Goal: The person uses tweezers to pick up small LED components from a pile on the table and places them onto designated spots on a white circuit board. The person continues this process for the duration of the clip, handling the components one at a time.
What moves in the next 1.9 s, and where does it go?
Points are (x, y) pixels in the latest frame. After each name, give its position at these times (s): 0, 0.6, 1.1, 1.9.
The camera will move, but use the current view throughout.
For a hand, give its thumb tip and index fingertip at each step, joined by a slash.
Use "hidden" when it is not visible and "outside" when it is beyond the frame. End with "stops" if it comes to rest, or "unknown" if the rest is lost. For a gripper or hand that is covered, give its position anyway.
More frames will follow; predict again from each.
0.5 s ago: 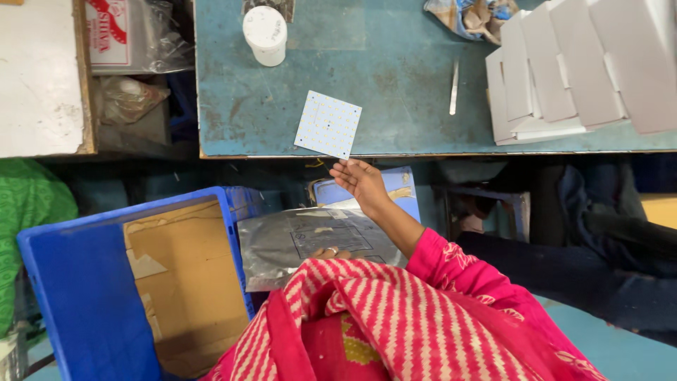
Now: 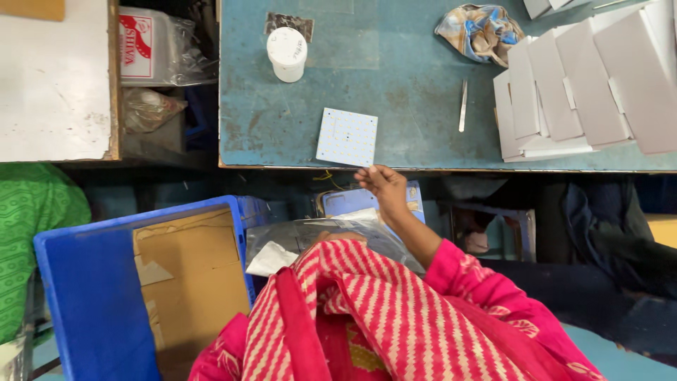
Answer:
white square LED circuit board: (347, 138) (413, 226) (409, 262) (376, 250)
silver anti-static plastic bag: (317, 237) (283, 250) (339, 259) (325, 269)
left hand: (346, 241)/(347, 231) (359, 250)/(369, 238) (372, 233)/(380, 248) (342, 232)/(355, 237)
right hand: (372, 167)/(364, 169) (469, 240)/(457, 243) (464, 266)/(457, 272) (425, 233)/(416, 238)

